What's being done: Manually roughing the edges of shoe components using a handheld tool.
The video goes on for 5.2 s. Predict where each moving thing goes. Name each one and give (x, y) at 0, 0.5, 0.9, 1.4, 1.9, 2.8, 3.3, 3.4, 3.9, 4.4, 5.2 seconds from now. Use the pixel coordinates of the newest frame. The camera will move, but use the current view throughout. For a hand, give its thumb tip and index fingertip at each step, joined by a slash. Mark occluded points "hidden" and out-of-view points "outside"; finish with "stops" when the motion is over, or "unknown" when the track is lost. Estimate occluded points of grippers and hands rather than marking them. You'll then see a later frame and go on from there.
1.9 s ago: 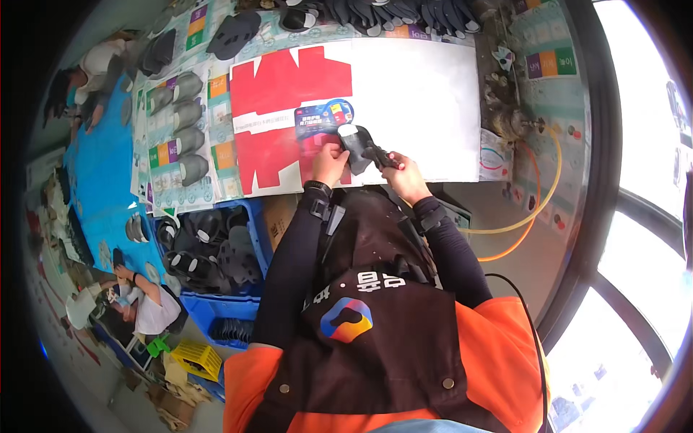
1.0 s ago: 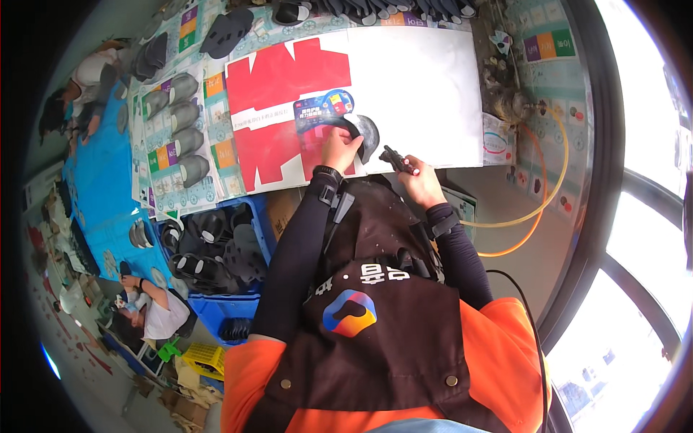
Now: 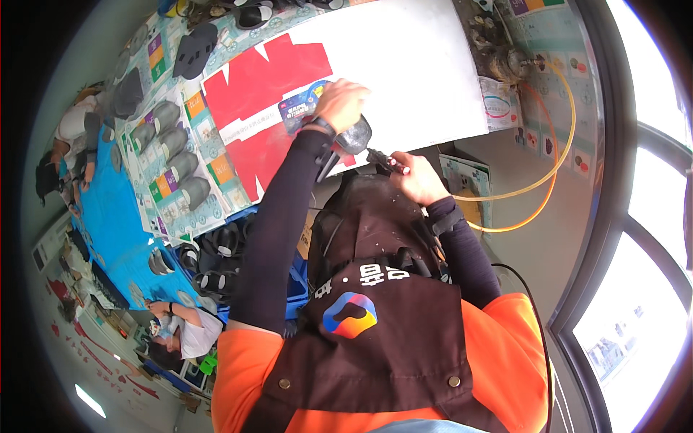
black handheld air tool with hoses: (384, 161) (384, 168) (373, 161) (372, 154) (376, 156) (382, 122) (411, 132) (425, 119) hidden hidden (452, 128)
black curved shell with white patch: (353, 133) (351, 138) (348, 136) (346, 135) (343, 128) (354, 124) (347, 125) (334, 133) (207, 186) (157, 156) (152, 159)
left hand: (361, 101)/(363, 91) (359, 126)/(359, 122) (357, 120)/(356, 116) (352, 116)/(356, 113) (286, 125)/(286, 126) (345, 130)/(339, 133) (335, 131)/(334, 136) (324, 138)/(326, 144) (207, 206)/(209, 203) (159, 174)/(160, 171) (159, 208)/(161, 199)
right hand: (395, 173)/(395, 165) (387, 182)/(387, 172) (372, 174)/(377, 165) (372, 167)/(373, 160) (380, 167)/(383, 162) (393, 134)/(395, 130) (419, 150)/(415, 142) (426, 137)/(431, 118) (445, 102)/(445, 81) (417, 133)/(412, 120) (380, 119)/(369, 109)

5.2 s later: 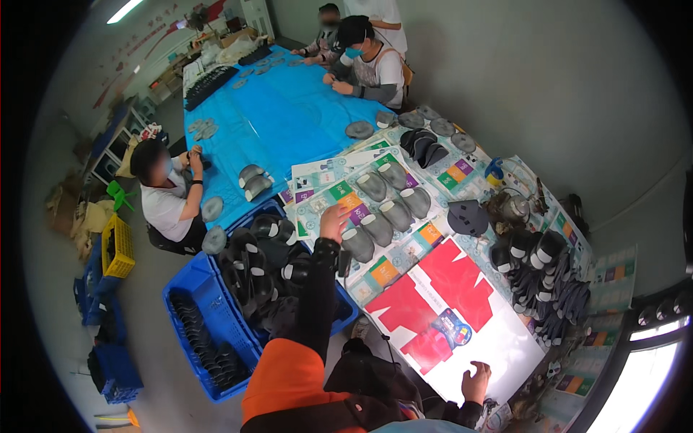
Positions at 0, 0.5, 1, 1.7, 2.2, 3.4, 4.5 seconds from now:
black curved shell with white patch: hidden hidden hidden hidden (288, 287) (381, 282) (422, 351)
left hand: (338, 206)/(343, 205) (309, 338)/(314, 349) (139, 335)/(150, 338) (263, 280)/(253, 279) (277, 288)/(271, 282) (364, 291)/(363, 287) (321, 315)/(313, 304)
right hand: (469, 375)/(472, 365) (442, 370)/(438, 364) (500, 337)/(488, 338) (324, 397)/(317, 385) (351, 309)/(356, 291) (386, 288)/(403, 271) (422, 350)/(438, 342)

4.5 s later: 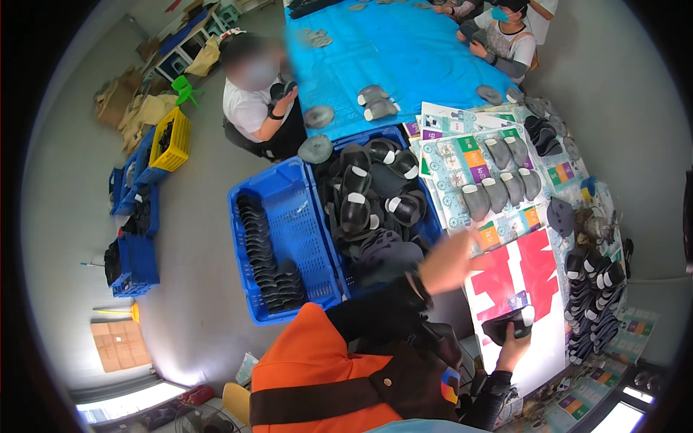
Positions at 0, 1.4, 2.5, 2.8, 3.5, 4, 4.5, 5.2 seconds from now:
black handheld air tool with hoses: hidden hidden (514, 400) (512, 396) (534, 391) (531, 373) (533, 381) (526, 389)
black curved shell with white patch: (509, 325) (506, 315) (479, 319) (479, 329) (491, 340) (492, 341) stops
left hand: (483, 265)/(477, 251) (320, 198)/(268, 190) (487, 315)/(481, 308) (487, 328)/(484, 326) (498, 339)/(495, 336) (498, 341)/(497, 335) (500, 345)/(500, 334) (504, 348)/(504, 336)
right hand: (512, 324)/(523, 321) (508, 315)/(519, 306) (487, 346)/(491, 345) (492, 393)/(500, 397) (508, 395)/(513, 385) (504, 372)/(506, 368) (508, 382)/(508, 378) (500, 388)/(501, 385)

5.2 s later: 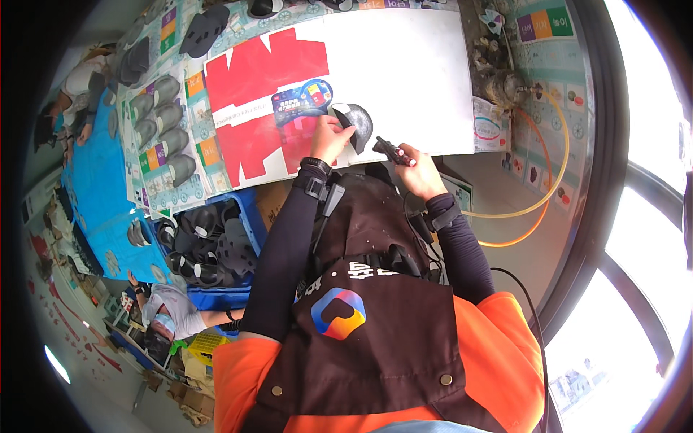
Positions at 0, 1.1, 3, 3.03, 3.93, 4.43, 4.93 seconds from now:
black handheld air tool with hoses: (392, 152) (377, 156) (380, 168) (381, 168) (433, 127) (432, 131) (446, 120)
black curved shell with white patch: (354, 126) (345, 129) (343, 129) (343, 129) (349, 124) (220, 174) (150, 162)
left hand: (353, 128)/(337, 123) (331, 104)/(334, 97) (312, 131)/(313, 131) (318, 138)/(322, 137) (345, 132)/(341, 134) (223, 187)/(224, 182) (153, 173)/(156, 173)
right hand: (400, 164)/(400, 157) (383, 170)/(379, 160) (389, 180)/(387, 172) (389, 181)/(387, 172) (434, 147)/(431, 128) (427, 110)/(425, 90) (381, 146)/(379, 129)

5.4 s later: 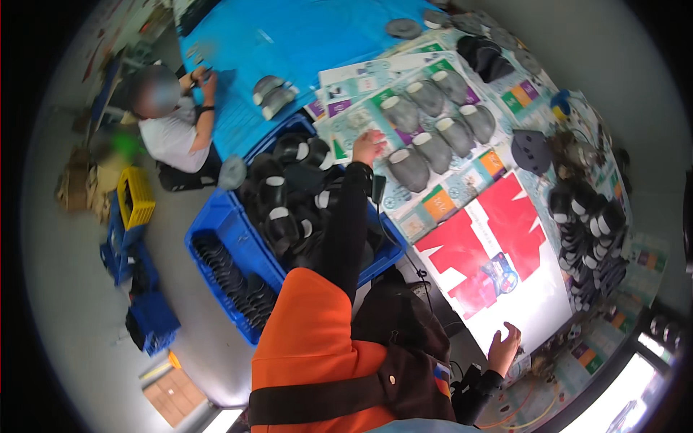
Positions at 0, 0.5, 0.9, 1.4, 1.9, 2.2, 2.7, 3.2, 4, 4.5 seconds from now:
black curved shell with white patch: (283, 227) (283, 227) (283, 227) (292, 221) (400, 290) (441, 302) (481, 297) (459, 307) (420, 324) (433, 326)
left hand: (373, 130)/(378, 131) (305, 257)/(308, 251) (273, 259)/(273, 256) (290, 225)/(280, 220) (387, 290)/(381, 278) (430, 306)/(419, 292) (391, 353)/(404, 313) outside (410, 329)/(406, 310) (421, 326)/(413, 310)
right hand: (499, 334)/(507, 325) outside (379, 411)/(366, 418) (365, 351)/(364, 332) (400, 295)/(407, 273) (432, 296)/(438, 281) (477, 297)/(500, 278) (470, 308)/(485, 294) (422, 316)/(440, 295) (431, 319)/(456, 306)

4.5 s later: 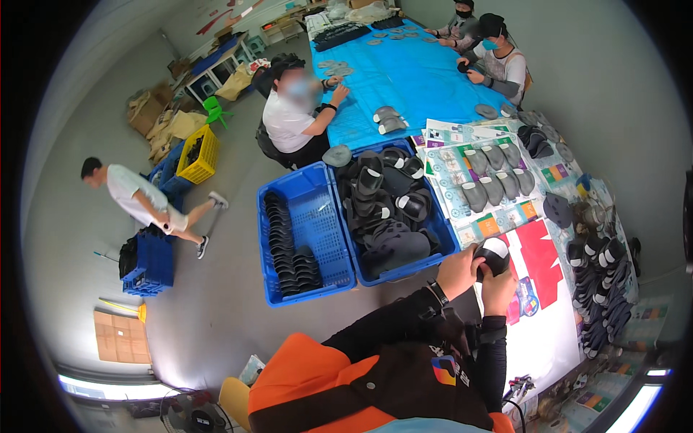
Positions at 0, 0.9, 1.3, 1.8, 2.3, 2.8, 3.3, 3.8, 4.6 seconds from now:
black curved shell with white patch: (492, 258) (479, 258) (477, 254) (477, 254) (454, 247) (456, 252) (484, 248) (454, 239) (480, 297)
left hand: (482, 258)/(478, 246) (470, 261)/(463, 250) (467, 261)/(461, 251) (459, 267)/(453, 258) (449, 254)/(448, 246) (450, 256)/(450, 247) (477, 254)/(480, 239) (450, 247)/(454, 239) (471, 295)/(469, 289)
right hand: (486, 265)/(505, 259) (480, 266)/(494, 254) (480, 263)/(495, 248) (480, 261)/(495, 248) (505, 272)/(503, 275) (495, 321)/(478, 313) (485, 258)/(495, 241) (506, 254)/(539, 219) (503, 390)/(517, 387)

